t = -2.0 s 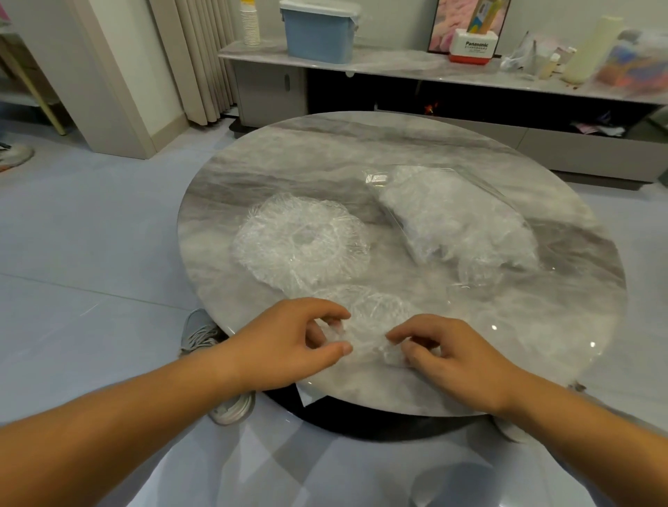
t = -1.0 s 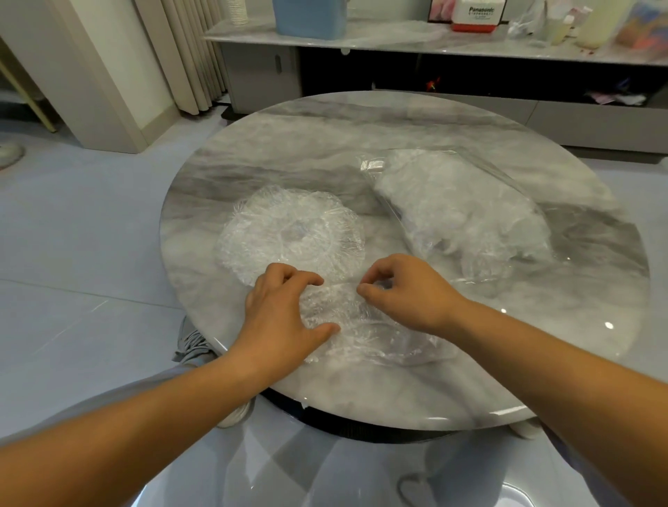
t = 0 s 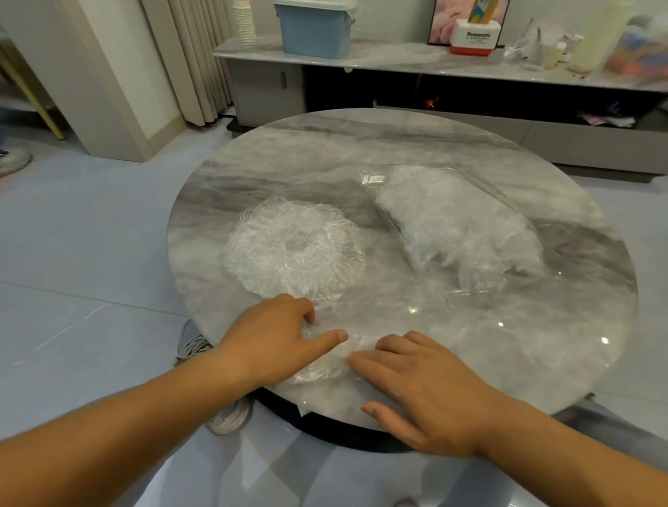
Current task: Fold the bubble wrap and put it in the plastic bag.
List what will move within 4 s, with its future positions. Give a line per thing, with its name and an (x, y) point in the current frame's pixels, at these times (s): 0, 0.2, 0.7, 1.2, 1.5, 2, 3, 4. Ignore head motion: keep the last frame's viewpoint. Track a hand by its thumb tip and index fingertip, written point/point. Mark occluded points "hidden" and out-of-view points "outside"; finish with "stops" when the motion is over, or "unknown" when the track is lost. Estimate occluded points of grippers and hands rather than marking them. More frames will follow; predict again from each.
clear plastic wrap cover: (344, 353) (348, 351) (353, 342) (381, 334) (391, 334) (382, 336) (388, 330) (471, 290)
left hand: (349, 331)/(318, 322) (340, 328)/(300, 338) (341, 320)/(321, 323) (337, 336)/(359, 325) (356, 328)/(366, 317) (383, 338)/(362, 317) (382, 329)/(392, 318) (476, 284)/(466, 258)
right hand: (364, 402)/(352, 364) (365, 391)/(376, 389) (352, 390)/(346, 376) (382, 393)/(369, 370) (378, 393)/(369, 373) (391, 388)/(371, 368) (435, 298)/(402, 308) (542, 257)/(491, 294)

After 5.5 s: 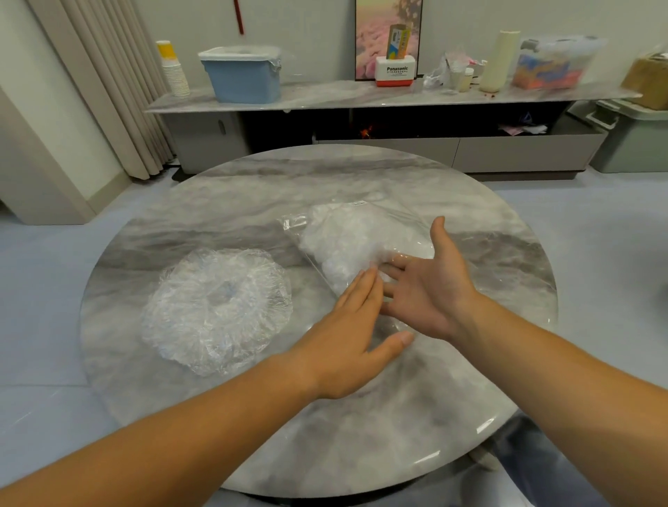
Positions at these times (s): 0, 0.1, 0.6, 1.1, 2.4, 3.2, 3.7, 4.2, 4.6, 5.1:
clear plastic wrap cover: (217, 307) (217, 307) (217, 307) (217, 307) (225, 313) (272, 338) (271, 341) (272, 339) (273, 336) (279, 358)
clear plastic bag of folded wraps: (363, 247) (361, 246) (363, 236) (369, 239) (376, 256) stops
left hand: (410, 333)/(382, 270) (405, 333)/(383, 273) (390, 346)/(380, 292) (382, 351)/(375, 297) (211, 397)/(237, 367) (230, 431)/(257, 383) (234, 431)/(248, 366) (252, 350)/(237, 349) (250, 343)/(237, 342) (262, 363)/(236, 366)
right hand: (434, 215)/(366, 254) (433, 210)/(368, 249) (448, 216)/(389, 241) (448, 224)/(408, 251) (247, 380)/(250, 369) (298, 418)/(294, 412) (292, 402)/(277, 377) (274, 362)/(267, 338) (268, 354)/(273, 348) (273, 399)/(276, 391)

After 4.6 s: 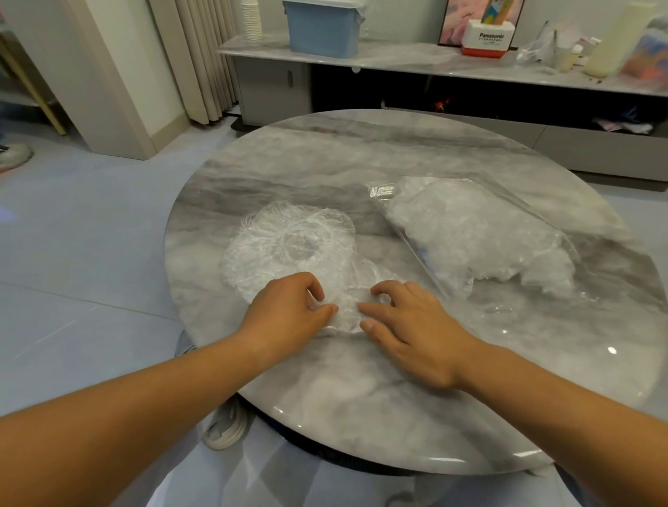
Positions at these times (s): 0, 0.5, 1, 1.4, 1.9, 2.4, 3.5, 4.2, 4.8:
clear plastic wrap cover: (351, 301) (360, 325) (366, 330) (362, 341) (358, 359) (351, 358) (387, 354) (395, 321) (396, 346)
left hand: (336, 305)/(322, 300) (350, 326)/(324, 325) (352, 322)/(317, 274) (350, 323)/(319, 273) (352, 342)/(315, 329) (342, 323)/(326, 339) (395, 342)/(365, 314) (395, 331)/(397, 309) (404, 295)/(408, 324)
right hand: (367, 319)/(355, 314) (379, 366)/(363, 357) (359, 260)/(353, 298) (368, 275)/(354, 306) (365, 405)/(349, 382) (355, 433)/(348, 391) (397, 416)/(380, 390) (462, 289)/(419, 306) (441, 353)/(410, 336)

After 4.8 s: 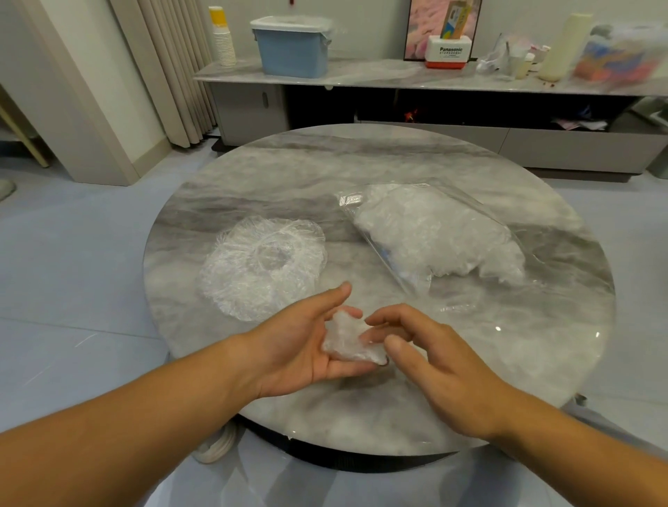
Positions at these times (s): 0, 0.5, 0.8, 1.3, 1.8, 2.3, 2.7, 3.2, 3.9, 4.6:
clear plastic wrap cover: (353, 339) (398, 292) (499, 277) hidden hidden hidden hidden hidden hidden hidden
clear plastic wrap cover: (264, 267) (264, 267) (264, 267) (264, 267) (264, 267) (264, 267) (264, 267) (264, 267) (264, 262) (329, 322)
clear plastic bag of folded wraps: (435, 236) (435, 236) (435, 236) (430, 232) (413, 225) (415, 227) (417, 240) stops
left hand: (358, 292)/(370, 319) (402, 289)/(401, 258) (461, 260)/(458, 252) (475, 307)/(440, 249) (456, 331)/(437, 276) (440, 323)/(429, 286) (345, 295)/(344, 283) (290, 308)/(289, 305) (290, 291)/(288, 266) (326, 400)/(329, 323)
right hand: (386, 339)/(362, 328) (454, 276)/(410, 303) (568, 236)/(519, 272) (529, 220)/(454, 253) (494, 198)/(418, 233) (497, 214)/(449, 232) (461, 248)/(441, 282) (335, 335)/(334, 311) (355, 322)/(349, 305) (373, 369)/(359, 372)

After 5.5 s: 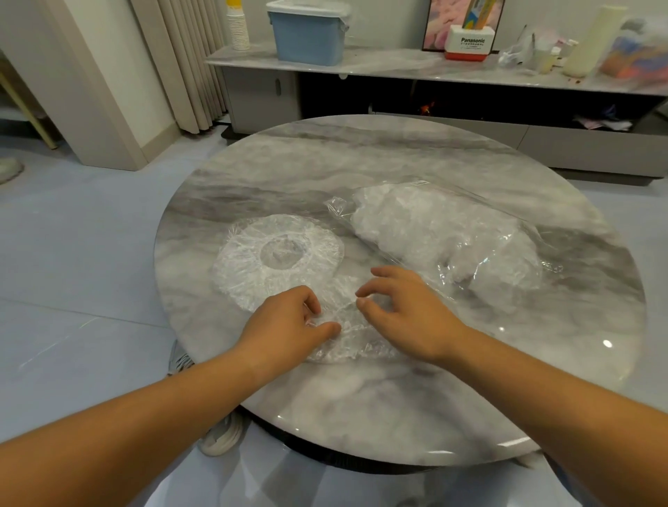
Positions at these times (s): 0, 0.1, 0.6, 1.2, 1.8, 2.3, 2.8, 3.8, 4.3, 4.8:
clear plastic wrap cover: (350, 319) (350, 322) (356, 334) (340, 343) (341, 343) (375, 345) (388, 340) (383, 333) (388, 341) (391, 304)
left hand: (343, 325)/(320, 313) (343, 326)/(319, 310) (341, 324)/(312, 250) (338, 333)/(315, 302) (342, 320)/(314, 327) (342, 334)/(359, 334) (370, 336)/(362, 326) (392, 331)/(396, 319) (398, 323)/(410, 329) (396, 311)/(397, 287)
right hand: (355, 300)/(351, 298) (348, 285)/(346, 296) (350, 286)/(348, 294) (350, 393)/(340, 382) (356, 394)/(349, 362) (388, 391)/(373, 373) (388, 400)/(373, 379) (428, 310)/(394, 311) (428, 327)/(403, 295) (445, 294)/(420, 305)

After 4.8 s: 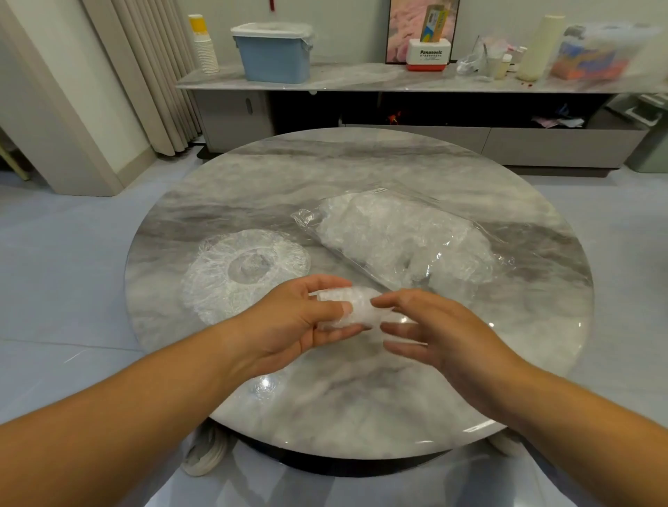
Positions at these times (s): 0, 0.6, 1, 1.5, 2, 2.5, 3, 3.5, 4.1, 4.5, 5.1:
clear plastic wrap cover: (353, 307) (494, 253) hidden hidden hidden hidden hidden hidden hidden hidden hidden
clear plastic wrap cover: (246, 275) (246, 275) (246, 275) (246, 275) (246, 275) (246, 275) (246, 275) (236, 275) (287, 313) (308, 330) (315, 320)
clear plastic bag of folded wraps: (404, 239) (404, 239) (400, 234) (377, 239) (367, 234) (375, 235) (391, 238) stops
left hand: (351, 313)/(354, 291) (458, 275)/(453, 266) (456, 316)/(414, 259) (446, 327)/(411, 270) (415, 329)/(394, 279) (406, 334)/(397, 283) (397, 341)/(400, 288) (281, 332)/(272, 324) (315, 403)/(315, 369) (308, 406)/(312, 328) (294, 328)/(274, 340)
right hand: (389, 293)/(370, 306) (579, 211)/(513, 256) (514, 219)/(454, 262) (460, 198)/(393, 236) (435, 197)/(381, 225) (482, 213)/(438, 231) (493, 221)/(466, 244) (305, 334)/(299, 328) (339, 369)/(323, 355) (358, 374)/(335, 370) (348, 345)/(337, 344)

